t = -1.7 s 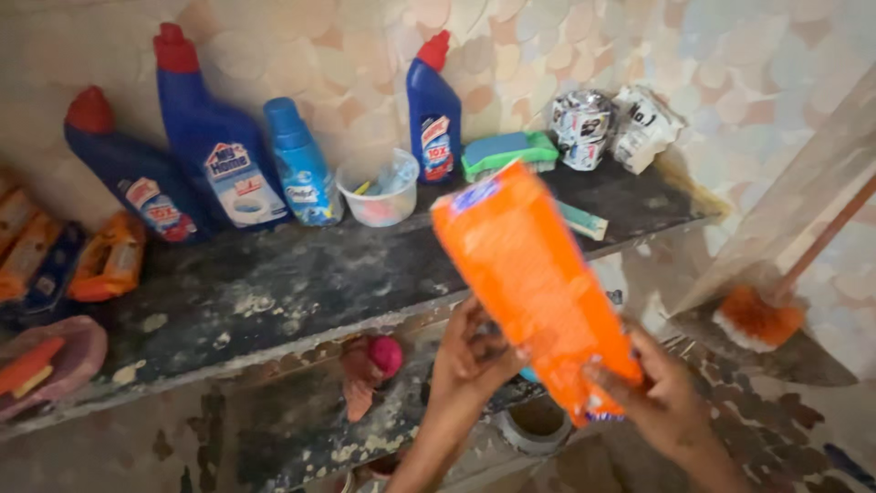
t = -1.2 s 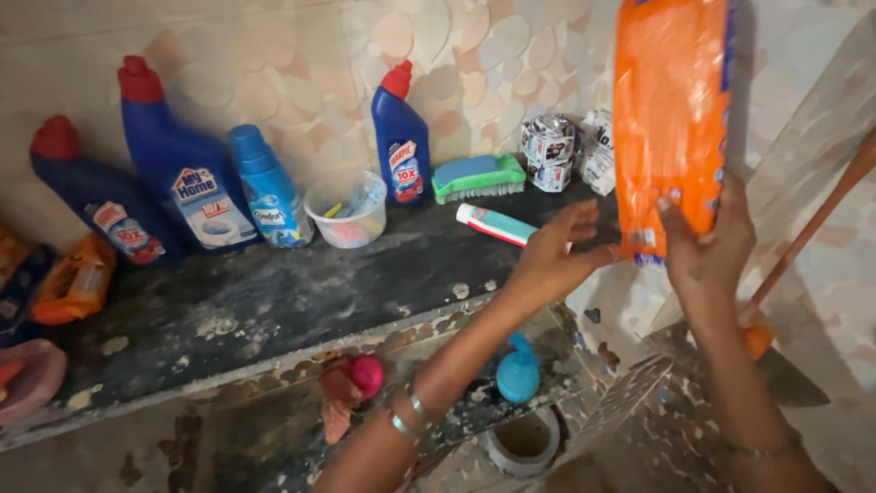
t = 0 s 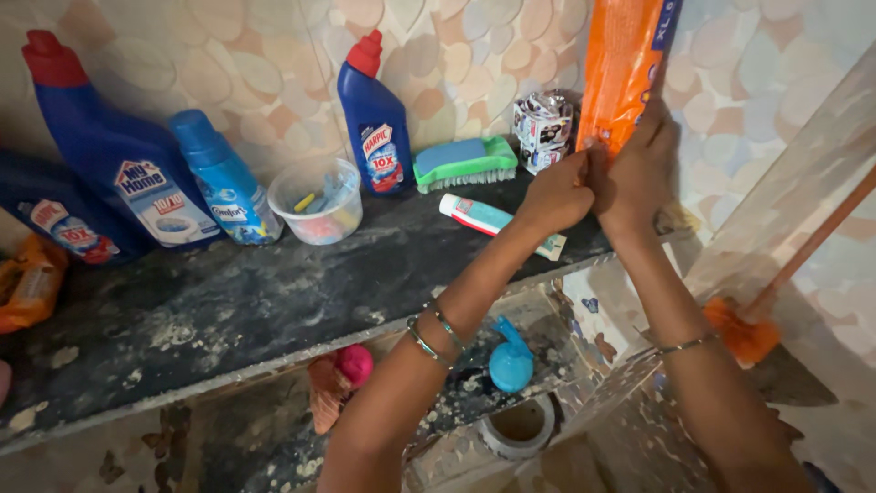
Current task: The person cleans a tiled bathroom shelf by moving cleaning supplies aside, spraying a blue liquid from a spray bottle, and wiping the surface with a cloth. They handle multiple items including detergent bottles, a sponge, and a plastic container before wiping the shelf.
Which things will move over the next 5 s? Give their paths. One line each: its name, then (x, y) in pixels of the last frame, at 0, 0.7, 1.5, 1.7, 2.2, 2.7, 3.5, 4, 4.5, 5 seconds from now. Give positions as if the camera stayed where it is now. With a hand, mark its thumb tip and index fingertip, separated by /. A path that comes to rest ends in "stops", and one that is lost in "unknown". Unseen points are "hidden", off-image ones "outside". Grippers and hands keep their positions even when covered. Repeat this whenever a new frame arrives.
long orange plastic pack: (624, 59) (562, 103) stops
toothpaste tube: (493, 222) (506, 231) (527, 216) stops
round pink scrubber: (355, 364) (355, 364) (355, 364) (355, 364) (358, 392) (366, 397) (367, 396) (363, 403) (389, 342) (387, 258)
reddish-brown cloth: (324, 392) (324, 392) (324, 392) (319, 397) (325, 409) (286, 428) (289, 419) (305, 411) (328, 428) (381, 396)
left hand: (584, 191)/(591, 172) (453, 221)/(459, 195) (307, 422)/(311, 430) (328, 413)/(323, 410) (338, 417)/(327, 417) (286, 424)/(278, 427) (299, 419)/(291, 408) (313, 415)/(301, 405) (335, 441)/(320, 426) (395, 400)/(377, 390)
right hand: (596, 142)/(661, 97) (520, 246)/(514, 229) (354, 434)/(341, 426) (361, 433)/(347, 415) (374, 414)/(364, 404) (373, 426)/(368, 421) (369, 412)/(366, 395) (385, 418)/(382, 393) (415, 382)/(399, 351) (422, 296)/(417, 254)

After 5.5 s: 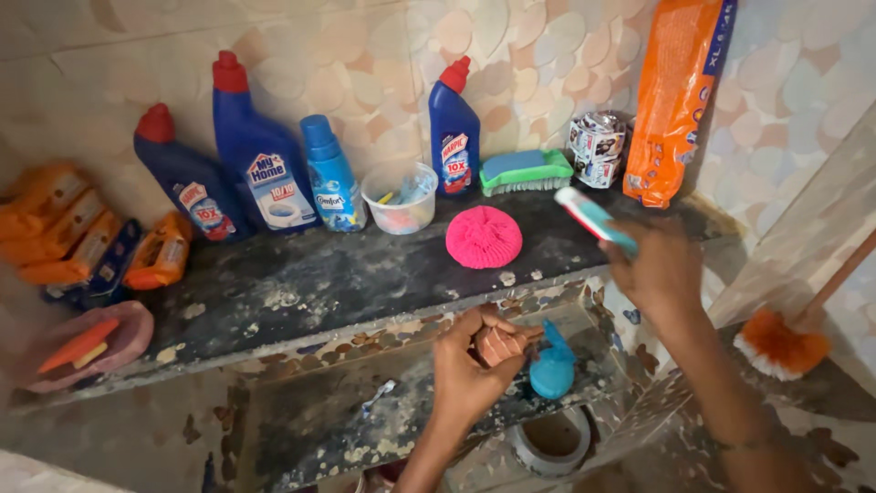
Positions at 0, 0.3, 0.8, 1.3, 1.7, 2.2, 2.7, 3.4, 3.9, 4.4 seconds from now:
toothpaste tube: (600, 223) (617, 227) (632, 223) (647, 215) stops
round pink scrubber: (483, 237) (483, 237) (483, 237) (480, 235) (544, 214) stops
reddish-brown cloth: (500, 344) (511, 338) (509, 333) (488, 334) (475, 341) (513, 355) (509, 415) (446, 450) (357, 481) (353, 475)
small blue-white wrapper scrap: (378, 397) (378, 397) (378, 397) (378, 397) (378, 397) (378, 397) (378, 397) (378, 397) (374, 416) (422, 486)
left hand: (519, 345)/(507, 332) (533, 338)/(521, 325) (527, 334)/(519, 321) (506, 333)/(497, 322) (494, 342)/(483, 328) (515, 374)/(519, 349) (505, 418)/(501, 408) (430, 429)/(428, 439) (340, 472)/(344, 468) (336, 463)/(341, 460)
right hand: (607, 246)/(611, 224) (649, 257)/(636, 230) (669, 249)/(646, 216) (492, 261)/(493, 227) (533, 234)/(534, 209) (533, 385)/(533, 339) (526, 444)/(525, 420) (481, 436)/(477, 429) (377, 422)/(372, 422) (419, 487)/(412, 481)

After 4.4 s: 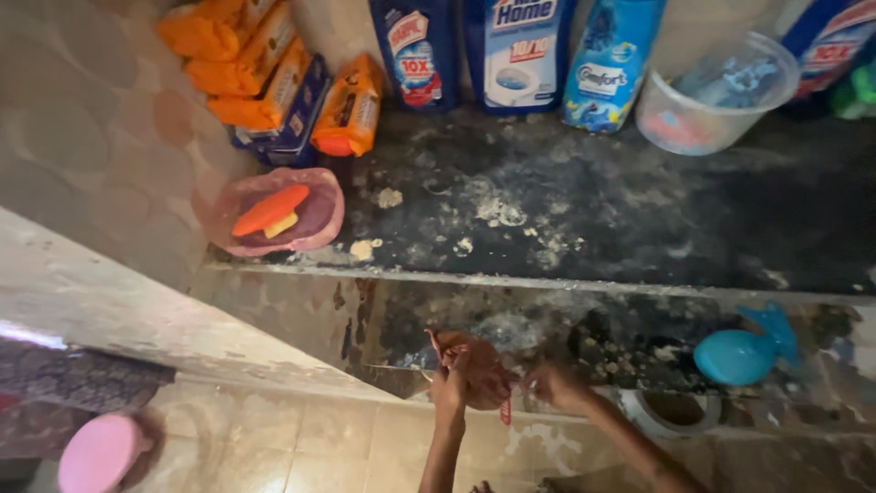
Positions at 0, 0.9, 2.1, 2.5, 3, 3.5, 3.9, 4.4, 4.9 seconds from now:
reddish-brown cloth: (475, 370) (608, 355) (657, 397) (723, 418) (718, 406) (662, 394) (637, 407) (648, 388) (628, 402)
blue spray bottle: (740, 353) (733, 333) outside outside outside outside stops
small blue-white wrapper scrap: (521, 383) (556, 433) (556, 433) (556, 433) (556, 433) (556, 433) (556, 433) hidden hidden
left hand: (461, 354)/(463, 350) (601, 336)/(599, 334) (650, 370)/(638, 364) (716, 397)/(698, 391) (711, 380)/(697, 364) (618, 370)/(636, 360) (635, 406)/(631, 387) (529, 393)/(522, 380) (583, 422)/(571, 405)
right hand: (528, 391)/(521, 384) (717, 363)/(766, 340) outside outside outside outside (667, 453)/(701, 392) (663, 414)/(662, 361) (633, 426)/(619, 364)

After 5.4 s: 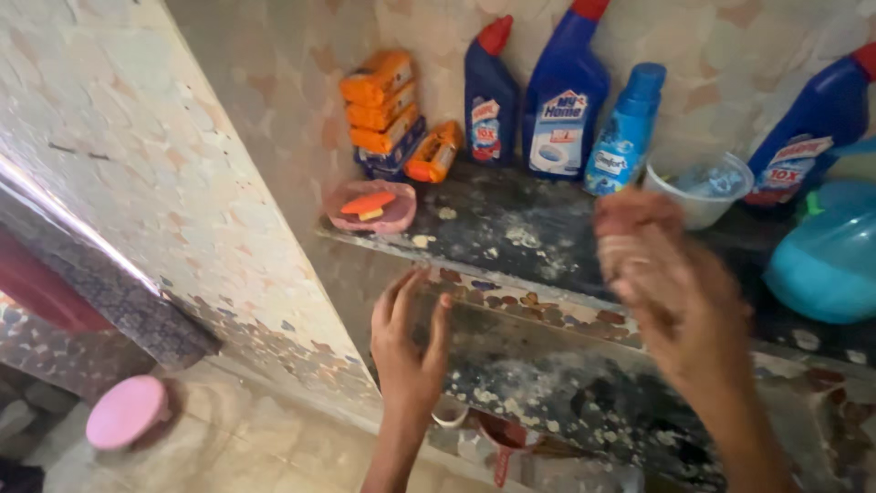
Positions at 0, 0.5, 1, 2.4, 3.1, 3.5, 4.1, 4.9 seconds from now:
reddish-brown cloth: (643, 246) (451, 223) (411, 217) (571, 299) outside outside outside (573, 358)
pink soap dish with orange brush: (371, 207) (370, 205) (314, 205) (381, 209) (389, 212) stops
left hand: (443, 306)/(425, 275) (385, 252)/(375, 213) (276, 234)/(281, 215) (396, 246)/(407, 209) (811, 419)/(842, 395) outside outside (594, 381)/(600, 361)
right hand: (626, 291)/(648, 239) (454, 253)/(440, 227) (405, 255)/(395, 215) (577, 349)/(557, 313) outside outside outside (562, 391)/(560, 377)

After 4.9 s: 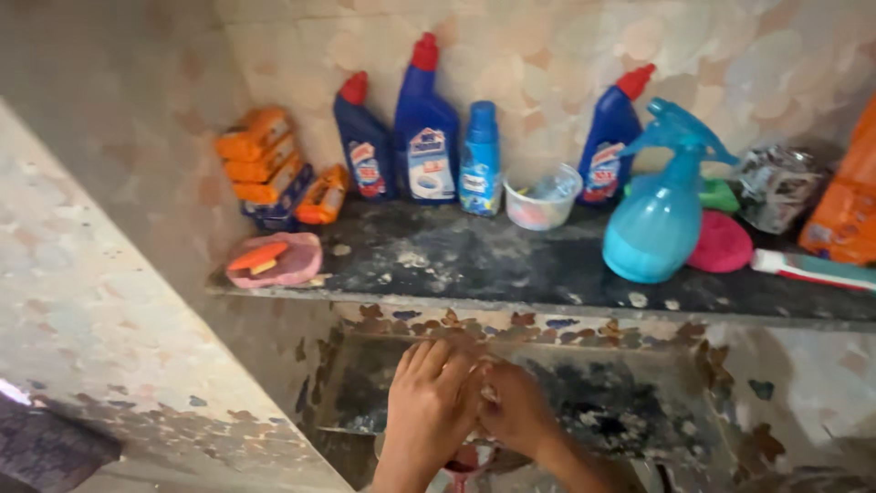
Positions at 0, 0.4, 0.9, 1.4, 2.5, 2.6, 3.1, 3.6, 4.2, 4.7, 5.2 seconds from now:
reddish-brown cloth: (472, 359) (476, 372) (545, 260) (358, 356) (580, 250) (568, 250) hidden hidden hidden hidden hidden
left hand: (479, 371)/(480, 352) (455, 362)/(449, 334) (447, 364)/(432, 316) (346, 359)/(329, 320) (446, 388)/(428, 350) (405, 413)/(382, 376) outside outside outside outside unknown
right hand: (478, 393)/(473, 380) (483, 395)/(474, 362) (527, 292)/(530, 257) (367, 379)/(356, 365) (555, 263)/(554, 234) (548, 295)/(559, 249) outside/(366, 448) outside outside outside outside

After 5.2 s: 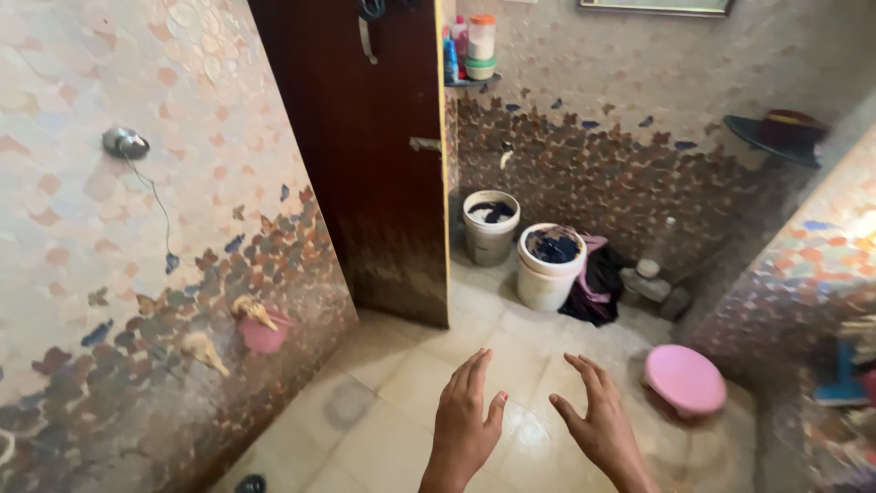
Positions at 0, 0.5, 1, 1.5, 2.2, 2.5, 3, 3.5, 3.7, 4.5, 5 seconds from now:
dark red-brown door: (370, 157) (370, 157) (370, 157) (370, 157) (350, 147) (337, 151) (301, 155) (295, 161) (283, 164) (252, 192) (245, 201)
left hand: (502, 394)/(486, 351) (466, 318)/(451, 283) (459, 245)/(444, 216) (442, 174)/(429, 151) (444, 164)/(431, 139) (446, 160)/(432, 132) (437, 159)/(420, 132) (418, 155)/(399, 135) (420, 156)/(400, 135) (400, 159)/(376, 142) (405, 161)/(383, 151)
right hand: (553, 397)/(569, 354) (510, 317)/(524, 280) (494, 253)/(511, 220) (458, 190)/(465, 167) (457, 171)/(462, 150) (457, 178)/(463, 158) (451, 177)/(456, 157) (451, 178)/(454, 158) (453, 177)/(455, 157) (456, 172)/(456, 152) (469, 158)/(470, 138)

